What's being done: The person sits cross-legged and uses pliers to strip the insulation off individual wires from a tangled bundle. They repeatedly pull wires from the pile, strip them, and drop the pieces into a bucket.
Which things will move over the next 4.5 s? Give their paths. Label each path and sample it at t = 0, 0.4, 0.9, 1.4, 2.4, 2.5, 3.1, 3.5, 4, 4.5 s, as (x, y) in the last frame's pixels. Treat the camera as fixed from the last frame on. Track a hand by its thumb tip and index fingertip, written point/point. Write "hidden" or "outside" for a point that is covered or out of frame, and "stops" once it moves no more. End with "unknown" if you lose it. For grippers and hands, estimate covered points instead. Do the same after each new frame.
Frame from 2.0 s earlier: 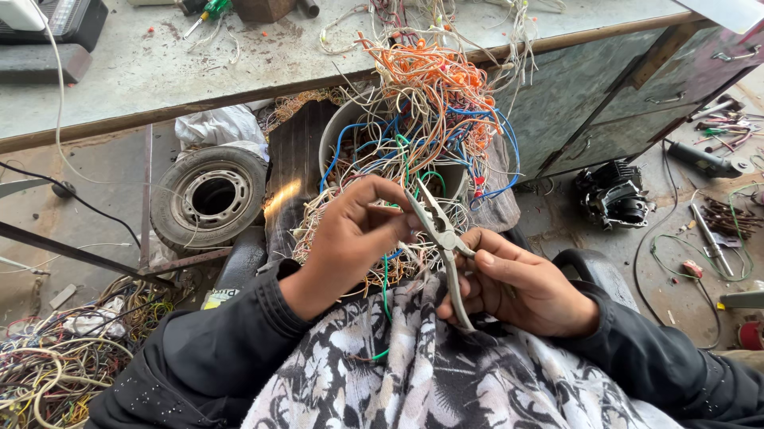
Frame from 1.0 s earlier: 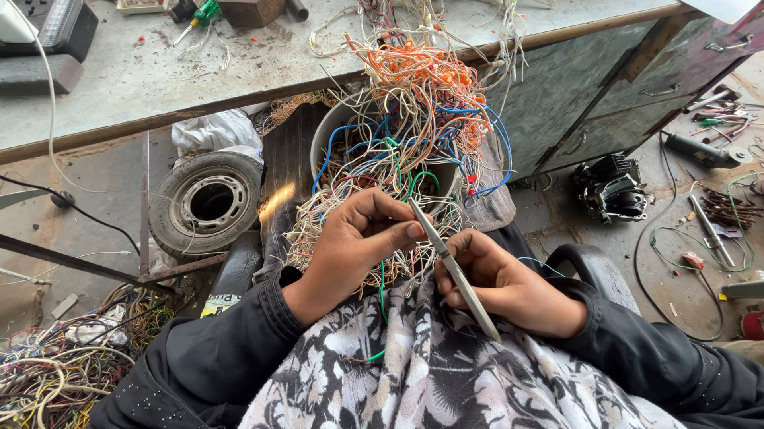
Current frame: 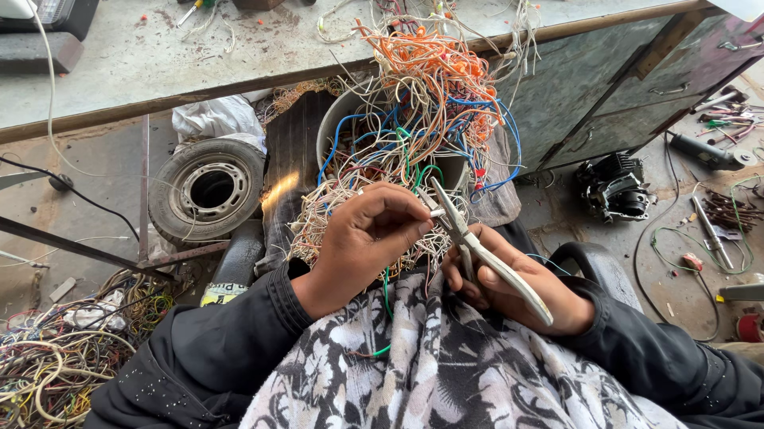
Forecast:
metal long-nose pliers: (468, 241) (469, 240) (469, 237) (467, 237) (468, 236) (468, 236) (475, 238) (482, 244) (482, 234) (489, 224)
short white wire piece: (436, 213) (436, 214) (441, 220) (440, 223) (441, 223) (442, 223) (450, 238) (456, 248) hidden hidden
left hand: (424, 228)/(424, 219) (426, 230)/(427, 221) (426, 231)/(428, 221) (427, 238)/(431, 223) (429, 238)/(431, 225) (427, 240)/(431, 226) (437, 261)/(440, 246) (442, 272)/(449, 259) (376, 184)/(374, 177) (357, 114)/(361, 103)
right hand: (485, 270)/(452, 246) (484, 262)/(446, 252) (487, 255)/(445, 253) (533, 214)/(447, 251) (510, 269)/(447, 253) (509, 258)/(449, 256) (483, 265)/(455, 250) (466, 280)/(458, 263) (471, 259)/(465, 248) (489, 252)/(477, 242)

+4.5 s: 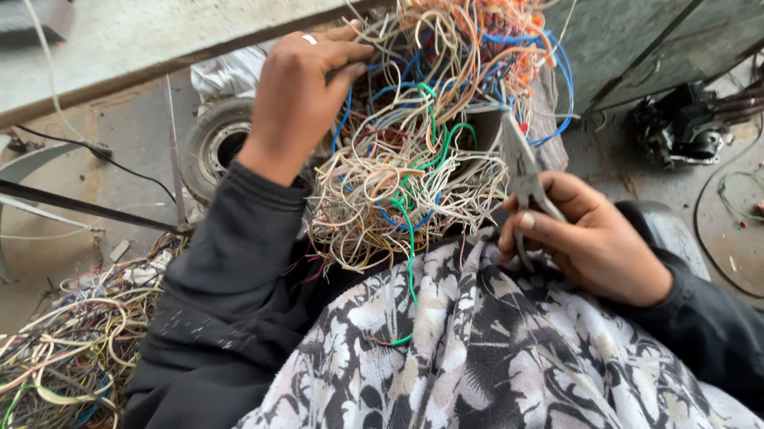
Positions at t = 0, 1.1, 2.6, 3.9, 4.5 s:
metal long-nose pliers: (528, 186) (568, 157) (520, 205) (465, 216) (465, 215)
thin white wire piece: hidden hidden (482, 204) (455, 205) (454, 211)
left hand: (364, 59)/(367, 45) (458, 192)/(465, 179) (468, 213)/(488, 184) (436, 202)/(446, 185) (433, 223)/(449, 207)
right hand: (527, 220)/(513, 207) (574, 183)/(543, 166) (523, 238)/(492, 210) (483, 238)/(449, 217) (483, 236)/(445, 215)

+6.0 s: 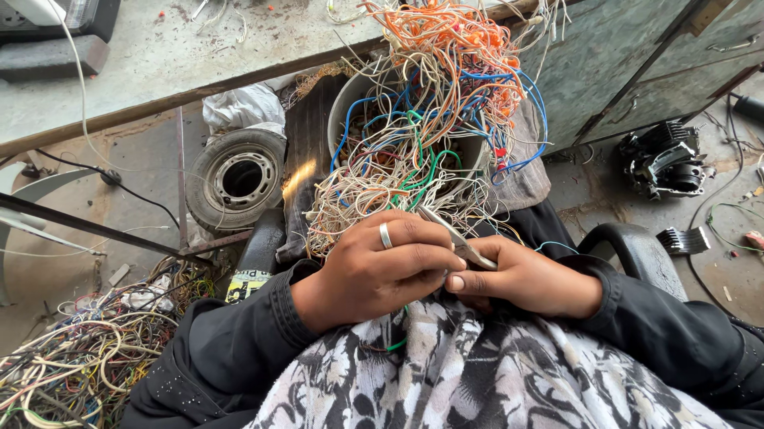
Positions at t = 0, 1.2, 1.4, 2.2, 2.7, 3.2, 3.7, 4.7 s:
metal long-nose pliers: (458, 244) (462, 233) (461, 235) (456, 232) (456, 234) (465, 240) (469, 257) (451, 280)
thin white wire piece: (454, 253) (454, 240) (451, 241) (438, 227) (444, 232) (456, 246) (430, 171) hidden
left hand: (446, 270)/(451, 259) (432, 253)/(449, 234) (429, 246)/(444, 234) (426, 230)/(431, 219) (429, 241)/(437, 231) (437, 252)/(449, 245) (428, 177)/(424, 165) (424, 161)/(410, 101)
right hand: (450, 282)/(453, 288) (483, 243)/(467, 268) (481, 241)/(470, 272) (476, 251)/(438, 260) (471, 248)/(443, 244) (452, 283)/(462, 286) (461, 292)/(448, 289) (458, 310)/(466, 297)

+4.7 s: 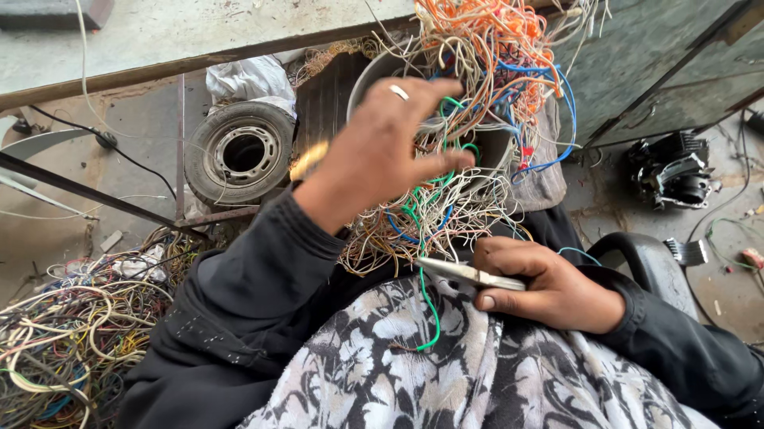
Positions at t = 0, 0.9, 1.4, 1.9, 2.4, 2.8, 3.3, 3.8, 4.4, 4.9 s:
metal long-nose pliers: (473, 276) (469, 276) (475, 263) (487, 235) (486, 217) (480, 224) (488, 226) (489, 214) stops
cream wires with white connector: hidden (421, 15) (445, 2) (428, 116) (450, 147) (448, 144) (449, 146) (457, 171) stops
left hand: (464, 152)/(458, 86) (418, 17)/(416, 1) (459, 10)/(446, 0) (429, 120)/(422, 104) (453, 157)/(447, 139) (452, 154)/(445, 135) (446, 156)/(447, 139) (456, 180)/(455, 161) stops
right hand: (480, 308)/(486, 295) (481, 308)/(491, 295) (489, 291)/(492, 288) (511, 264)/(474, 262) (514, 246)/(470, 224) (499, 258)/(457, 229) (518, 270)/(472, 225) (511, 259)/(476, 230) (507, 263)/(468, 231) (503, 263)/(468, 231)

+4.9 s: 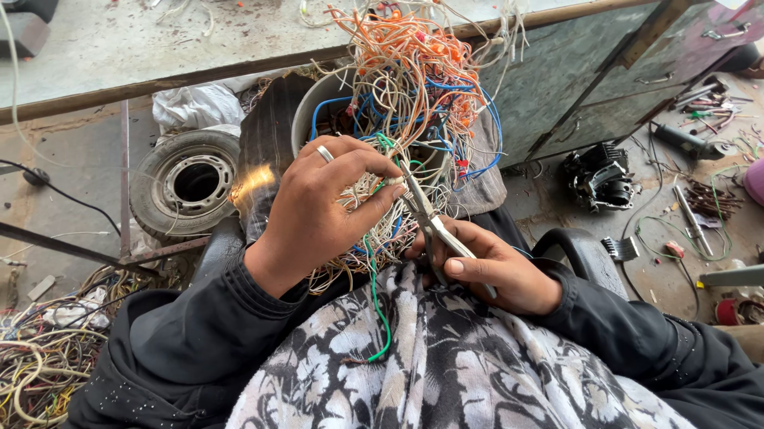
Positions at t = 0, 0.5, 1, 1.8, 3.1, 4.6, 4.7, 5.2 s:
cream wires with white connector: (398, 180) (394, 179) (394, 178) (402, 179) (409, 190) (414, 196) (414, 198) (420, 204)
left hand: (397, 188)/(391, 174) (392, 184)/(387, 172) (394, 184)/(386, 173) (398, 188)/(394, 172) (402, 203)/(405, 183) (412, 211)/(412, 191) (412, 213)/(412, 193) (412, 214)/(417, 198)
right hand: (451, 265)/(418, 239) (449, 269)/(415, 244) (448, 271)/(415, 243) (462, 262)/(427, 234) (456, 258)/(433, 241) (465, 247)/(439, 243) (464, 248)/(440, 243) (456, 238)/(430, 223)

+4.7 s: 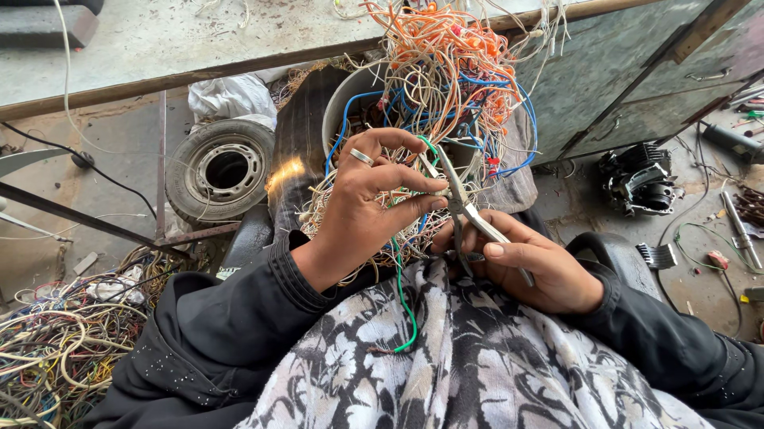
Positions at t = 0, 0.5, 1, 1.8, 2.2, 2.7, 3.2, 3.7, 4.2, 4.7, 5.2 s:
cream wires with white connector: (443, 193) (448, 200) (459, 212) (462, 222) (462, 220) (458, 226) (447, 203) (439, 194) (442, 198) (448, 206) (455, 218)
left hand: (439, 208)/(442, 188) (439, 209)/(447, 194) (438, 224)/(460, 205) (440, 231)/(458, 213) (431, 236)/(460, 215) (443, 228)/(455, 214) (444, 209)/(440, 194) (428, 201)/(434, 186) (431, 207)/(436, 190) (425, 223)/(447, 209) (441, 234)/(450, 218)
right hand: (491, 247)/(466, 241) (483, 237)/(457, 220) (480, 235)/(445, 231) (457, 239)/(453, 250) (466, 227)/(456, 254) (454, 240)/(448, 244) (468, 240)/(449, 226) (474, 243)/(450, 226) (469, 239)/(446, 220) (474, 225)/(452, 218) (459, 245)/(451, 246)

